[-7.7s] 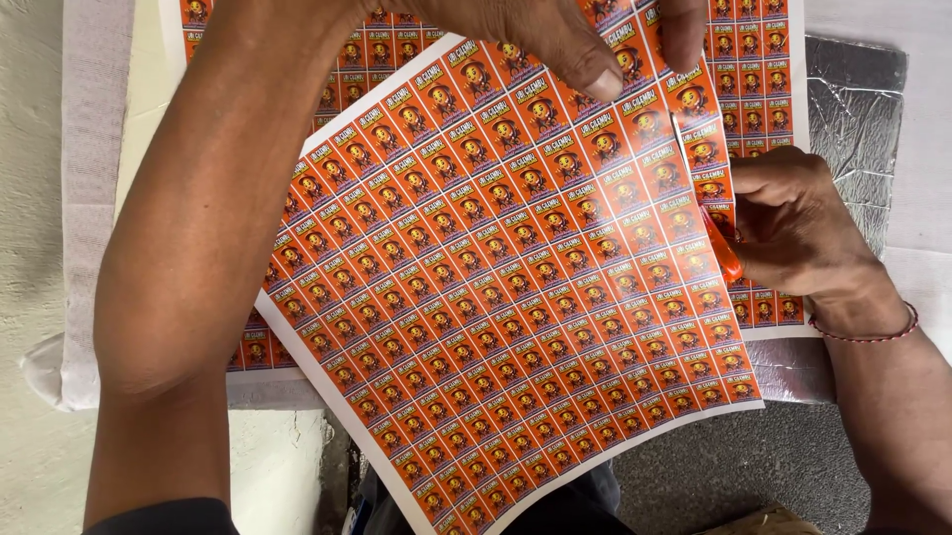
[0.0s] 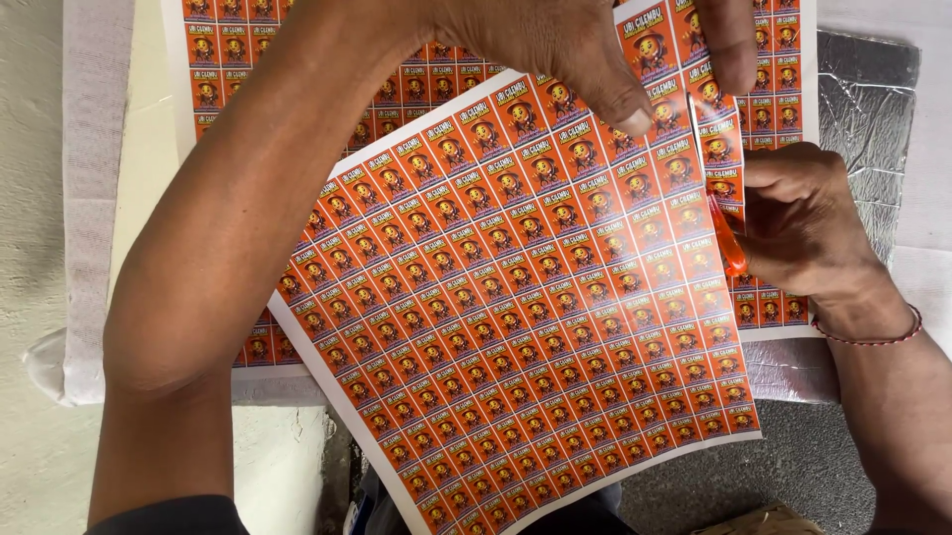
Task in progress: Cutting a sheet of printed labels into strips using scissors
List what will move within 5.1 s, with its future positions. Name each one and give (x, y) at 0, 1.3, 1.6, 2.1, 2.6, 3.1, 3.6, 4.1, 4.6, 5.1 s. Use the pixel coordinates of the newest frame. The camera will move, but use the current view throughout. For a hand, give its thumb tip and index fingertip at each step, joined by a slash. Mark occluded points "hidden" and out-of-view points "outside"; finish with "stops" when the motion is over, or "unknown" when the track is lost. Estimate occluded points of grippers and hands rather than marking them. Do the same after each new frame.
right hand: (682, 232)/(674, 208) (679, 229)/(662, 184) (686, 215)/(691, 220) (685, 211)/(687, 214) (679, 222)/(666, 204) (677, 224)/(681, 216) (679, 215)/(685, 220) (687, 208)/(687, 215) (677, 232)/(667, 200) (678, 218)/(668, 200)

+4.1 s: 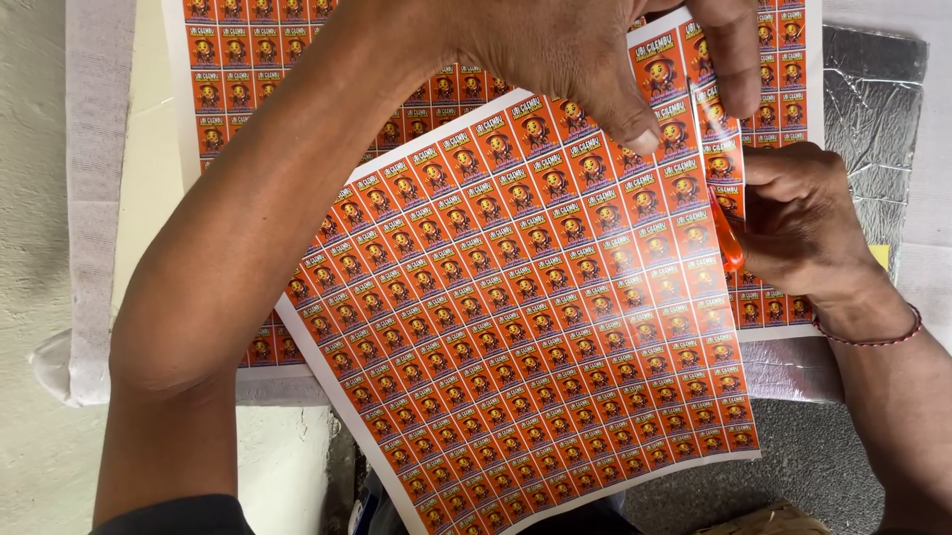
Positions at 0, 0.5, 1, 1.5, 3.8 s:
orange-handled scissors: (717, 208) (724, 216) (713, 202) (727, 232) (713, 206)
left hand: (657, 170)/(736, 122) (663, 160)/(743, 117) (662, 171)/(748, 107) (683, 158)/(746, 99) (667, 173)/(731, 102)
right hand: (692, 206)/(692, 213) (681, 230)/(672, 198) (682, 216)/(672, 198) (683, 234)/(675, 207) (665, 218)/(672, 198)

